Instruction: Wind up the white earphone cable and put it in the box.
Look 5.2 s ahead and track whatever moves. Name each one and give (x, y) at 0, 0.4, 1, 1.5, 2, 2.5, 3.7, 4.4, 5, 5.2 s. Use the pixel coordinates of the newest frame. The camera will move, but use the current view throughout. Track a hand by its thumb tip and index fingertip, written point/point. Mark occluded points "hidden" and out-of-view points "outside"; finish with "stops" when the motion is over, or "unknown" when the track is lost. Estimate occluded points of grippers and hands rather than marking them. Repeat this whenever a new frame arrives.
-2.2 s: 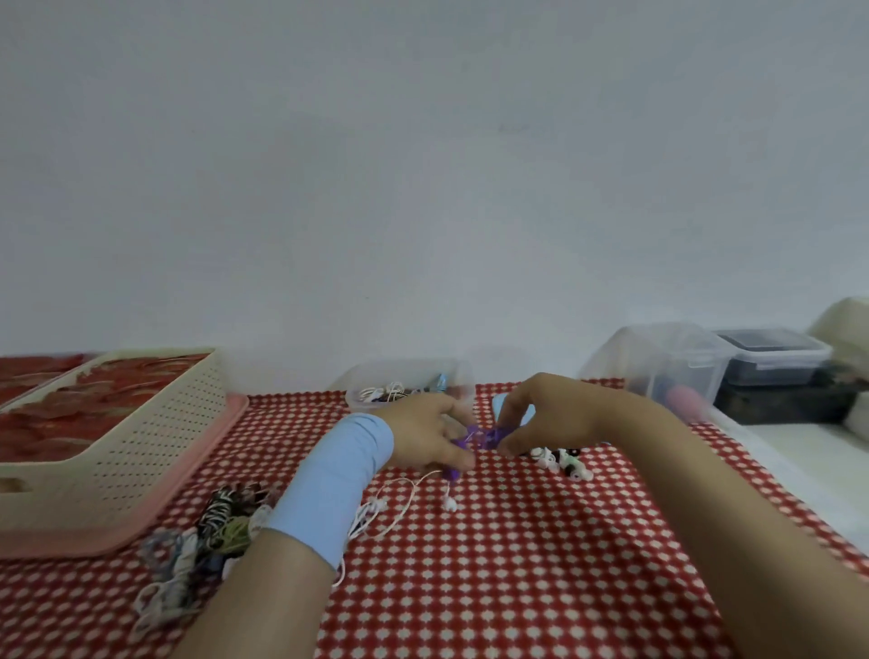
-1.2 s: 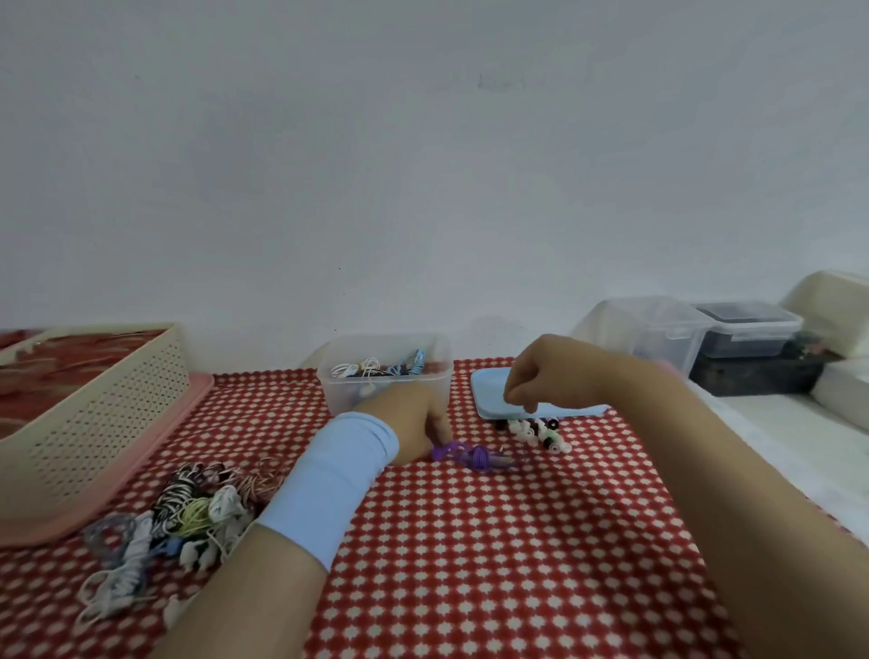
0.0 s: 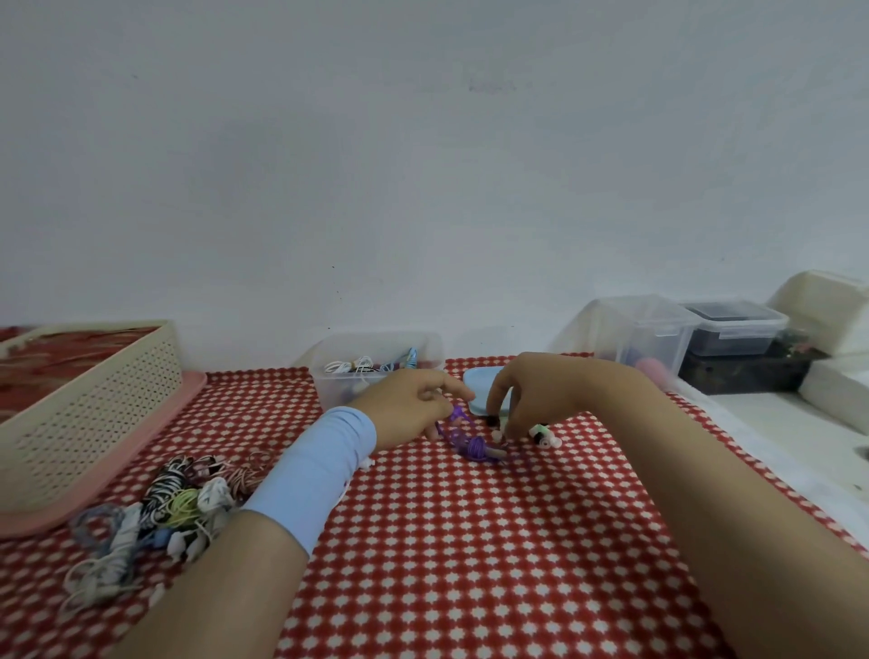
purple earphones: (471, 446) (472, 426) (466, 422) (459, 417) (461, 417) (457, 426) (455, 432) (457, 424) (459, 423) (467, 418)
left hand: (454, 400)/(476, 398) (466, 376)/(473, 387) (449, 386)/(463, 375) (442, 376)/(454, 374) (444, 370)/(459, 375) (445, 377)/(461, 379) (446, 384)/(461, 386) (445, 378)/(460, 379) (448, 375)/(461, 375) (449, 371)/(460, 373)
right hand: (498, 432)/(481, 419) (493, 392)/(479, 392) (480, 371)/(469, 375) (463, 368)/(453, 375) (459, 363)/(444, 370) (456, 371)/(443, 379) (455, 375)/(447, 387) (455, 363)/(447, 362) (458, 366)/(447, 370) (460, 362)/(450, 359)

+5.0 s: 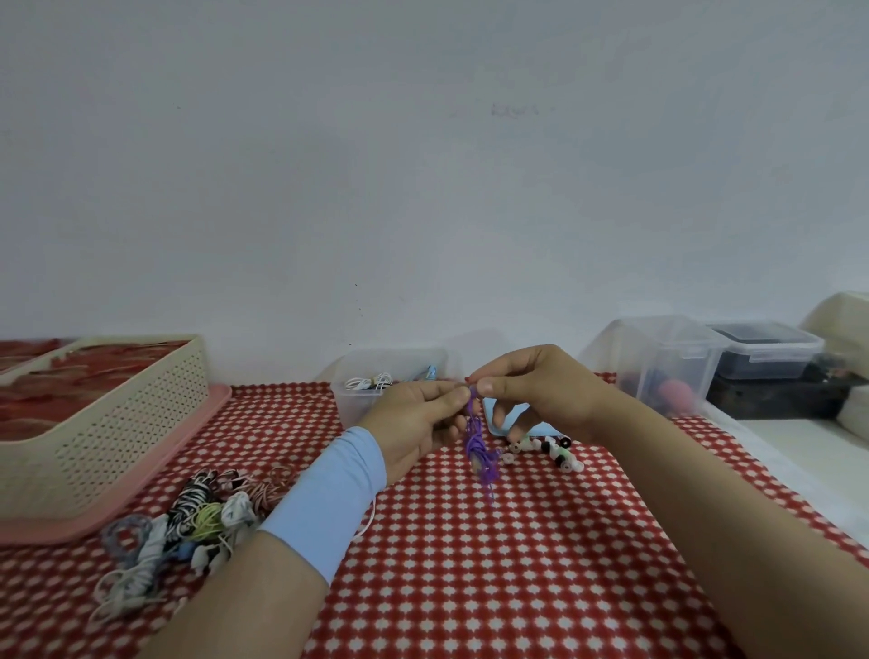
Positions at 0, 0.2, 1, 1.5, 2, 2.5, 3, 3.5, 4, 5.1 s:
purple earphones: (478, 444) (486, 439) (478, 446) (472, 472) (474, 471) (461, 485) (450, 488) (453, 489) (461, 457) (461, 467)
left hand: (467, 395)/(481, 395) (469, 391)/(480, 393) (465, 399)/(474, 400) (470, 419)/(483, 417) (471, 417)/(486, 419) (460, 432)/(469, 438) (444, 418)/(428, 440) (486, 460)/(493, 457) (460, 391)/(471, 402) (462, 401)/(473, 402)
right hand: (478, 386)/(467, 391) (480, 383)/(470, 379) (479, 390)/(466, 392) (482, 415)/(469, 416) (482, 412)/(472, 417) (474, 424)/(467, 426) (561, 483)/(561, 450) (544, 435)/(527, 439) (483, 405)/(469, 402) (476, 397)/(461, 396)

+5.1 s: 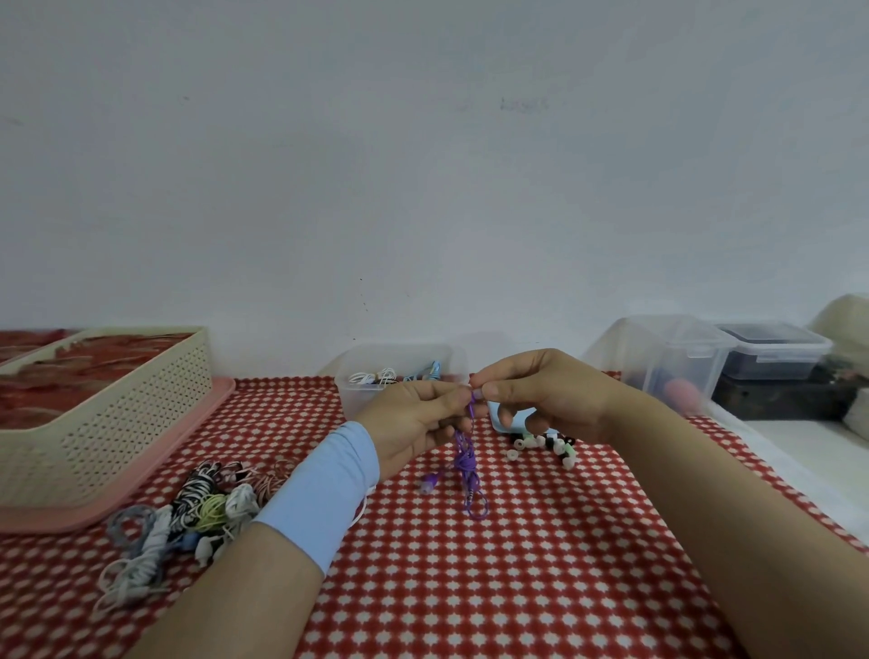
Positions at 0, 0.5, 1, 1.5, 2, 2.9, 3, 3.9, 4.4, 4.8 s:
purple earphones: (466, 462) (466, 461) (472, 457) (473, 456) (478, 454) (476, 454) (473, 453) (479, 463) (488, 440) (481, 433)

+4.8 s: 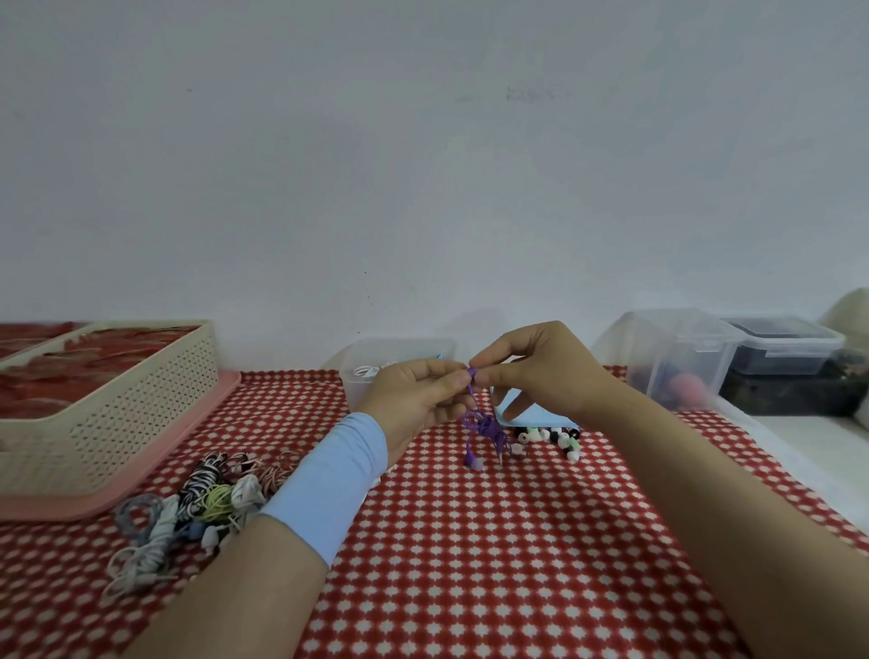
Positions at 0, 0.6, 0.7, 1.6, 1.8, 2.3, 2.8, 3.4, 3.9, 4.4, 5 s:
purple earphones: (485, 427) (478, 428) (475, 430) (469, 439) (473, 441) (469, 448) (469, 440) (466, 446) (467, 448) (461, 449) (430, 363)
left hand: (467, 379)/(474, 377) (464, 379)/(469, 377) (464, 379)/(471, 380) (465, 390)/(474, 383) (468, 391)/(476, 384) (468, 396)/(475, 396) (460, 384)/(472, 386) (457, 389)/(467, 387) (468, 399)/(474, 392) (451, 394)/(457, 389) (403, 339)/(409, 337)
right hand: (478, 377)/(473, 371) (474, 375)/(468, 374) (472, 377)/(467, 379) (477, 386)/(463, 384) (481, 388)/(469, 388) (480, 391)/(466, 391) (476, 379)/(466, 369) (465, 381)/(458, 371) (477, 398)/(461, 393) (458, 398)/(460, 393) (450, 378)/(455, 375)

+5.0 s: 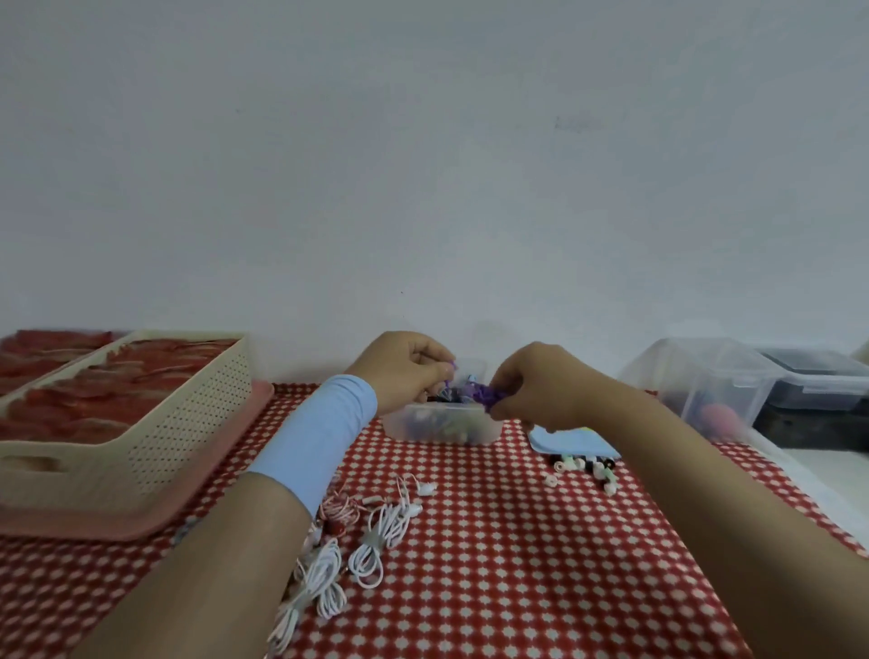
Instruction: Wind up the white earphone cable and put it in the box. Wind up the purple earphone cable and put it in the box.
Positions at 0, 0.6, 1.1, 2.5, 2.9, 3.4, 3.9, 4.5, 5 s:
purple earphones: (472, 394) (446, 397) stops
white earphones: (382, 534) (382, 534) (380, 533) (490, 476) (493, 476) (473, 476) stops
white silicone ear tip: hidden (553, 483) (553, 483) (553, 483) (545, 448) (536, 404) (526, 419) (516, 425) (524, 413)
left hand: (447, 370)/(452, 368) (428, 385)/(430, 365) (383, 479)/(381, 481) (541, 439)/(543, 437) (529, 444)/(533, 432) (512, 427)/(516, 417) (514, 422)/(522, 417) (511, 426)/(517, 422) (513, 417)/(522, 423)
right hand: (492, 411)/(496, 407) (461, 374)/(449, 359) (406, 513)/(393, 495) (527, 412)/(522, 424) (545, 498)/(534, 484) (542, 410)/(534, 403) (534, 424)/(513, 421) (523, 427)/(507, 424) (526, 420)/(516, 409)

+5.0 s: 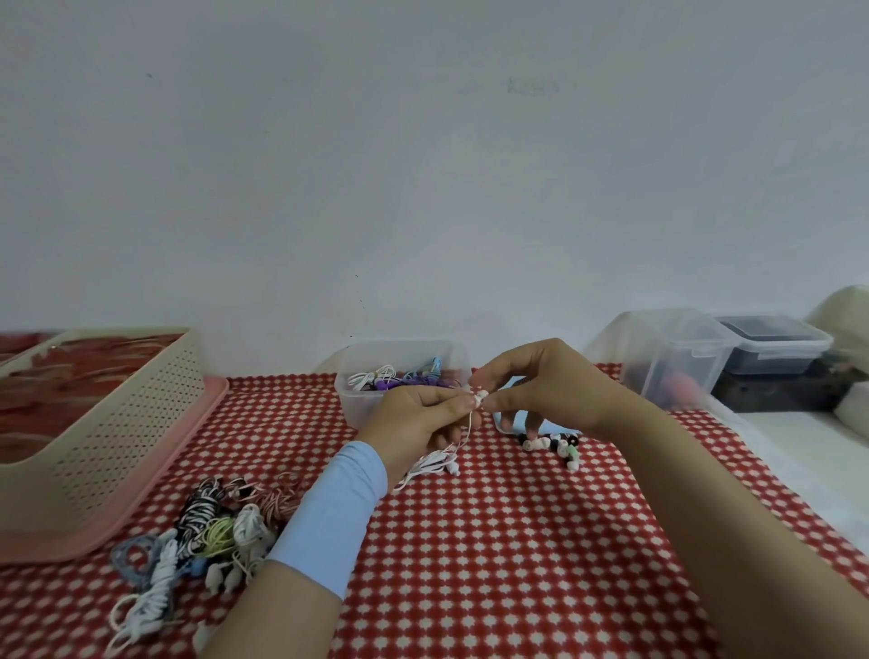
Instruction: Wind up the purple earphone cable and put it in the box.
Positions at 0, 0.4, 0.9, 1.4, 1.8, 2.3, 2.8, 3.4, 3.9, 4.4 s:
white silicone ear tip: (482, 395) (483, 396) (481, 400) (486, 420) (480, 396) (480, 397) (483, 400) (478, 408) (497, 485) (497, 485)
left hand: (472, 400)/(482, 404) (472, 402)/(481, 402) (469, 402)/(479, 407) (476, 420)/(487, 422) (473, 398)/(483, 404) (471, 403)/(481, 400) (475, 406)/(476, 399) (470, 413)/(475, 403) (465, 452)/(474, 447) (469, 466)/(473, 453)
right hand: (483, 402)/(473, 391) (490, 403)/(474, 392) (490, 397)/(475, 395) (490, 416)/(479, 417) (484, 401)/(475, 394) (489, 380)/(473, 373) (491, 387)/(475, 394) (484, 403)/(473, 402) (516, 440)/(503, 429) (546, 451)/(538, 433)

